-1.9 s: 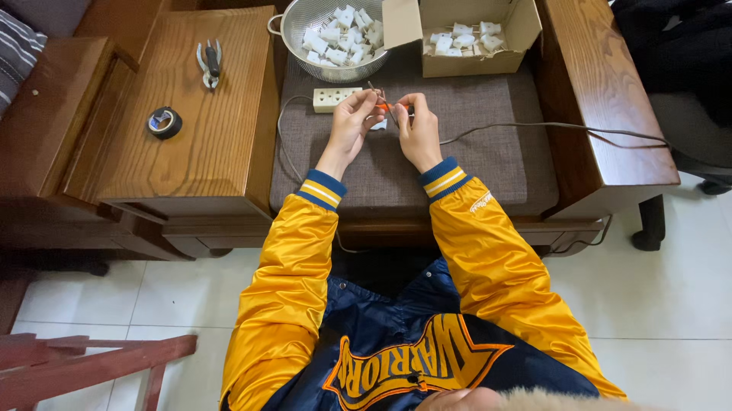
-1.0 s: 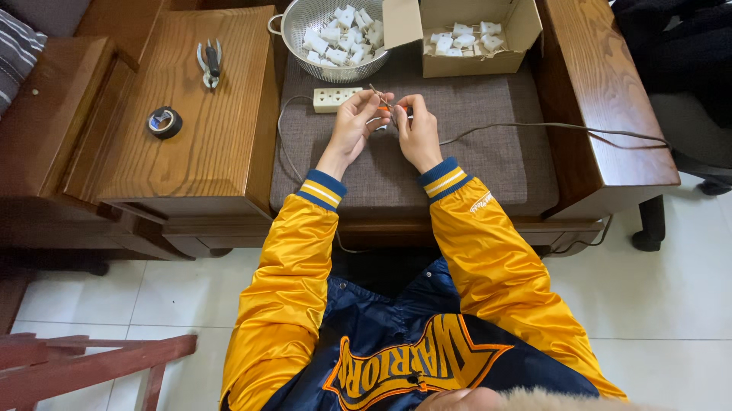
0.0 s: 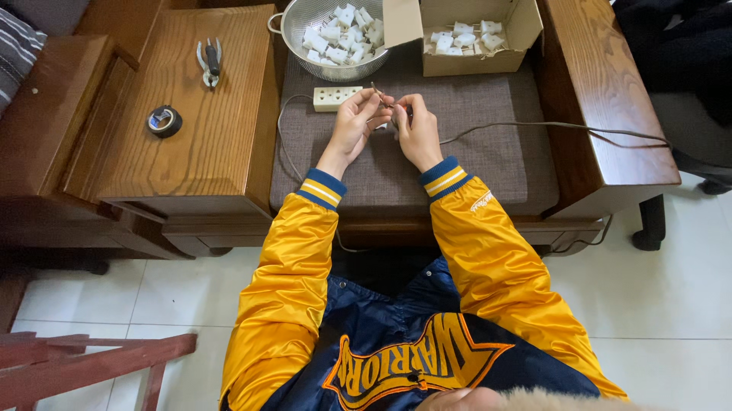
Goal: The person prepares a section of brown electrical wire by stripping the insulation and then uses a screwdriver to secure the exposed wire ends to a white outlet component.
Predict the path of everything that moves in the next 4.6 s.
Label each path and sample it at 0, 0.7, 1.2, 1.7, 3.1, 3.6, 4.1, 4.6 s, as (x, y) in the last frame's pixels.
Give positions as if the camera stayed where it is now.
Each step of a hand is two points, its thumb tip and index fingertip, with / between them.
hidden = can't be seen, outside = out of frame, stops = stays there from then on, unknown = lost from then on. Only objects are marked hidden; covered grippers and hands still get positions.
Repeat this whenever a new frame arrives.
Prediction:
orange screwdriver: (387, 111) (420, 88) (417, 94) (418, 94) (414, 98) stops
right hand: (399, 106)/(400, 104) (438, 80)/(439, 86) (435, 84)/(436, 86) (435, 84)/(437, 86) (428, 86)/(432, 87) stops

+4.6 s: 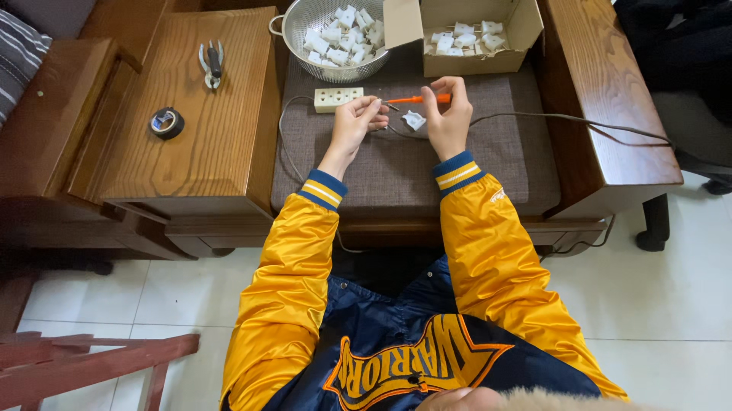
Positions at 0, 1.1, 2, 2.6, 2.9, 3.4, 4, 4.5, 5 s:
orange screwdriver: (417, 99) (416, 99) (417, 85) (410, 91) (403, 97) (396, 102) (398, 101) (401, 105) (395, 103)
right hand: (427, 86)/(436, 84) (425, 88)/(430, 89) (427, 86)/(423, 80) (416, 91)/(414, 84) (411, 99)/(404, 89) (401, 108)/(393, 93) stops

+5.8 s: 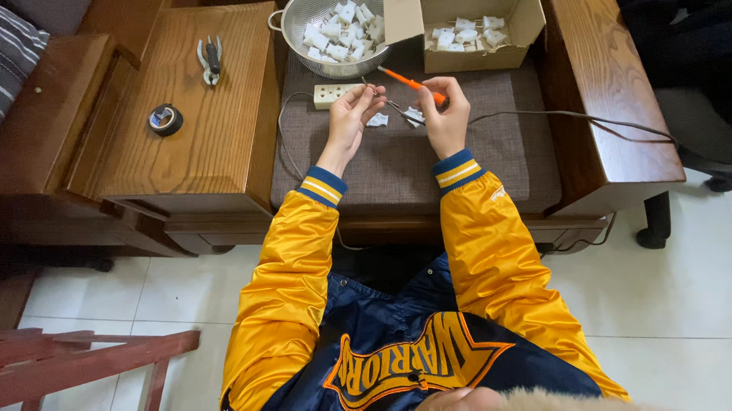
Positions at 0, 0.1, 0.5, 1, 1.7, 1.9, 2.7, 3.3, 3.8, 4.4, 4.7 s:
orange screwdriver: (413, 85) (413, 89) (414, 96) (413, 97) (414, 96) (414, 96) (411, 95) (432, 83) (435, 87) (438, 94) (438, 94)
right hand: (420, 85)/(424, 81) (424, 85)/(423, 86) (430, 85)/(428, 92) (426, 85)/(426, 92) (427, 83)/(432, 83) (425, 83)/(432, 83) (416, 90)/(423, 84) (439, 83)/(444, 76) (427, 89)/(432, 80) (394, 115)/(394, 112) (393, 113)/(393, 112)

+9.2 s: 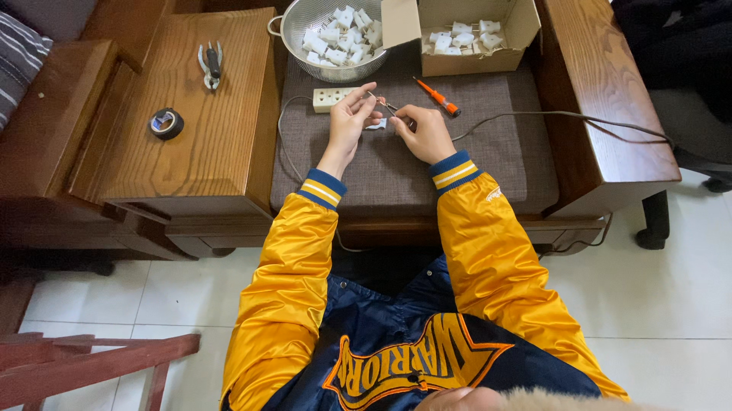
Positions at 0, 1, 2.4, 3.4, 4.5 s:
brown electrical wire: (507, 113) (506, 113) (479, 110) (467, 132) (466, 130)
left hand: (375, 96)/(374, 82) (374, 95)/(374, 82) (333, 77)/(336, 78) (385, 112)/(387, 108) (386, 110)/(387, 108)

